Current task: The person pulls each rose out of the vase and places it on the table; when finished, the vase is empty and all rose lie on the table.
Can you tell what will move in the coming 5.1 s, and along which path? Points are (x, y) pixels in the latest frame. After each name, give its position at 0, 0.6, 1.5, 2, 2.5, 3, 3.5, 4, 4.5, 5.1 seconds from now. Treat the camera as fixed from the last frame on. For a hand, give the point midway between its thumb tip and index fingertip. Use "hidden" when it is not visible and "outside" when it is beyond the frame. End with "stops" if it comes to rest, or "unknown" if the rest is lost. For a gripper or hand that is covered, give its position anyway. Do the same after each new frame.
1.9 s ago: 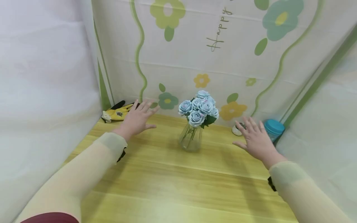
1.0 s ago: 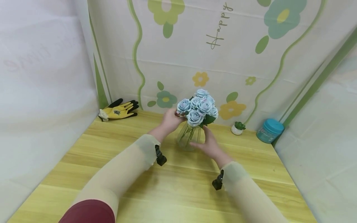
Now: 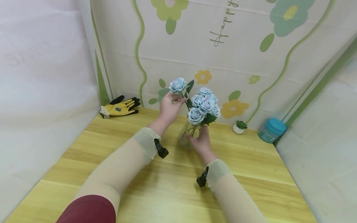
light blue rose: (178, 85) (145, 44) (121, 106) (120, 112) (118, 119) stops
light blue rose: (196, 116) (196, 116) (196, 116) (196, 116) (196, 116) (196, 116) (196, 116) (197, 106) (197, 97) (196, 97)
left hand: (185, 98) (162, 66) (117, 119) unknown

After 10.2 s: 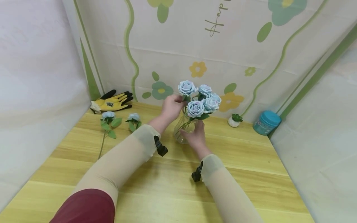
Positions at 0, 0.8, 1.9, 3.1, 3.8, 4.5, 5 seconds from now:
light blue rose: (187, 88) (156, 47) (148, 90) (158, 119) stops
left hand: (188, 101) (169, 66) (151, 106) (154, 128) (188, 120) stops
right hand: (188, 121) (188, 123) (187, 122) (187, 122) (188, 123) (189, 126) (196, 126)

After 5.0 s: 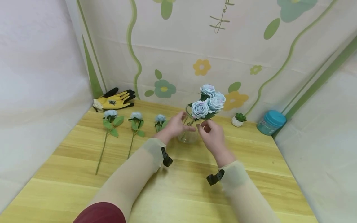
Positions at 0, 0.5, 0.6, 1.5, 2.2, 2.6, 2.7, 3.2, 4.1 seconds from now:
light blue rose: (200, 110) (194, 107) (192, 107) (188, 103) (226, 82) (332, 52) (343, 48) (257, 90) (217, 133)
right hand: (199, 126) (196, 116) (196, 117) (189, 113) (214, 89) (281, 74) (292, 75) (250, 105) (220, 146)

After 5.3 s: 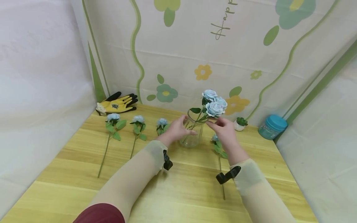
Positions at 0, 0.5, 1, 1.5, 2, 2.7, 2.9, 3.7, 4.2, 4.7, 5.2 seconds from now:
light blue rose: (214, 109) (205, 105) (205, 107) (222, 91) (301, 47) (267, 93) (252, 113) (236, 141) stops
right hand: (209, 123) (201, 115) (198, 113) (212, 93) (268, 62) (261, 106) (253, 123) (242, 152) (248, 134) (220, 119) (213, 114)

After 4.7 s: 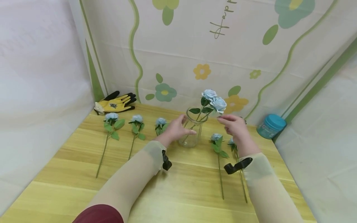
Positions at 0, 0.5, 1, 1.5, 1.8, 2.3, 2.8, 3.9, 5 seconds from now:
light blue rose: (219, 105) (219, 105) (237, 78) (314, 47) (340, 60) (282, 115) (257, 142) (252, 148) (252, 148)
right hand: (219, 119) (211, 114) (227, 91) (285, 64) (312, 75) (279, 128) (258, 153) unknown

